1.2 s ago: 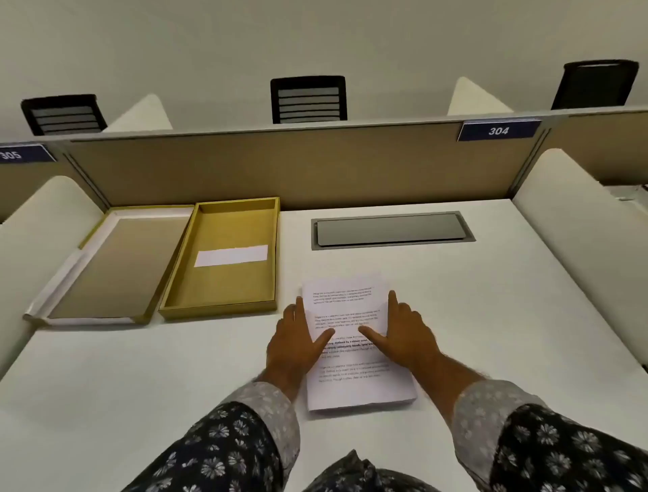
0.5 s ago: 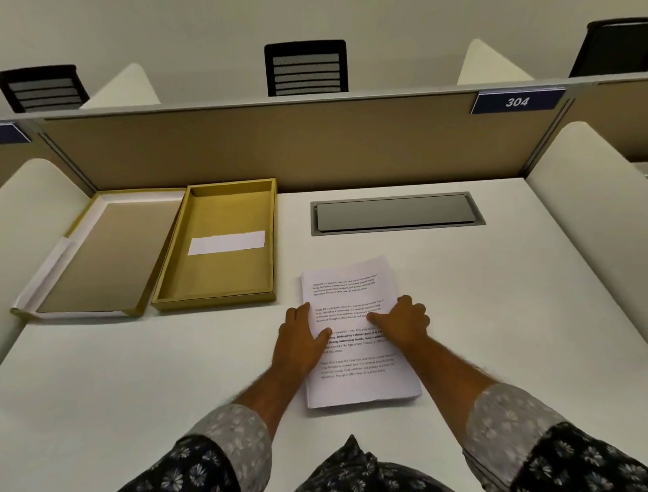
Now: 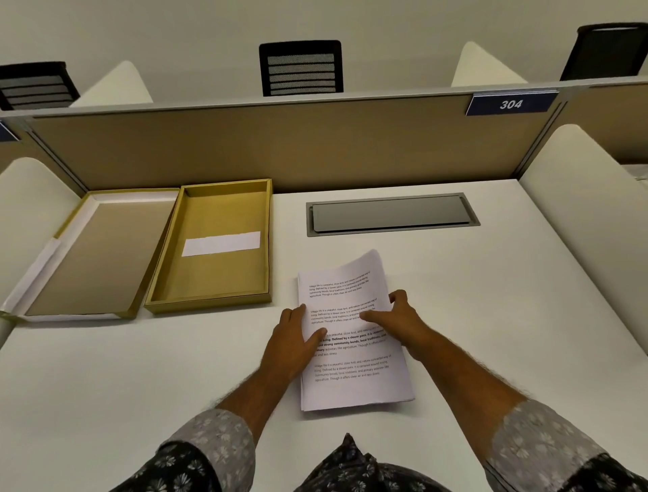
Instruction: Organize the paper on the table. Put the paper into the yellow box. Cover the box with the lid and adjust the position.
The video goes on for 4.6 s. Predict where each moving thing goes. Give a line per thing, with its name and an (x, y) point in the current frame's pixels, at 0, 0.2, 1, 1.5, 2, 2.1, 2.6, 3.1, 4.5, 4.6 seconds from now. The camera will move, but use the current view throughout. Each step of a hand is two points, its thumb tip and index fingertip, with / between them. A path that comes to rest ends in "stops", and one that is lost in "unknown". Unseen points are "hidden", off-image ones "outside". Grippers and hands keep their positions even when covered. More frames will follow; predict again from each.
stack of printed paper: (350, 333) (350, 336) (381, 347) (376, 352) (312, 307) (285, 294) (192, 218) (193, 230) (162, 237) (162, 237)
yellow box lid: (99, 254) (99, 254) (99, 254) (99, 254) (99, 254) (99, 254) (99, 254) (99, 254) (93, 253) (87, 249)
left hand: (324, 328)/(301, 305) (321, 328)/(301, 305) (326, 343)/(317, 312) (342, 386)/(337, 367) (291, 370)/(284, 339) (261, 352)/(256, 320) (191, 265)/(182, 243) (192, 268)/(185, 254) (104, 310)/(67, 312) (108, 311)/(67, 308)
right hand: (362, 316)/(385, 302) (370, 320)/(390, 301) (417, 353)/(427, 316) (407, 383)/(395, 350) (354, 376)/(352, 328) (321, 360)/(323, 315) (240, 264)/(245, 239) (237, 268)/(247, 253) (165, 290)/(177, 272) (159, 288)/(169, 273)

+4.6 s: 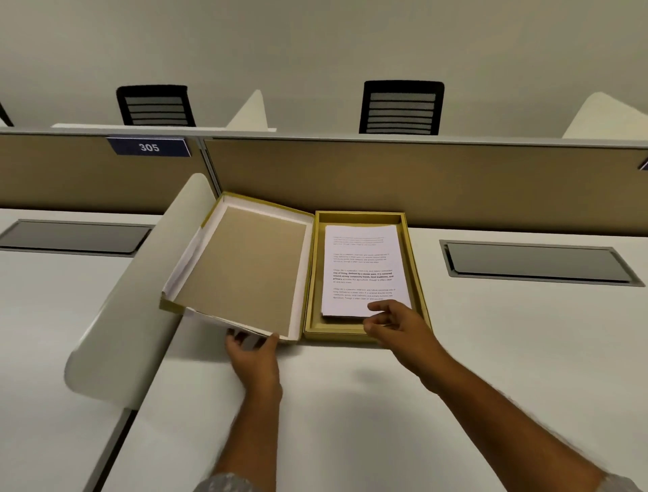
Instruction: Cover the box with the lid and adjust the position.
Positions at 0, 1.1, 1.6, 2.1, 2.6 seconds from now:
yellow box lid: (245, 266) (347, 268) (369, 270) stops
left hand: (279, 334)/(239, 325) (312, 355)/(298, 331) (319, 334)/(311, 319) (318, 291)/(311, 280) (319, 264)/(313, 266)
right hand: (367, 323)/(369, 306) (412, 298)/(419, 287) (439, 324)/(437, 317) (423, 310)/(427, 287) (412, 277)/(418, 256)

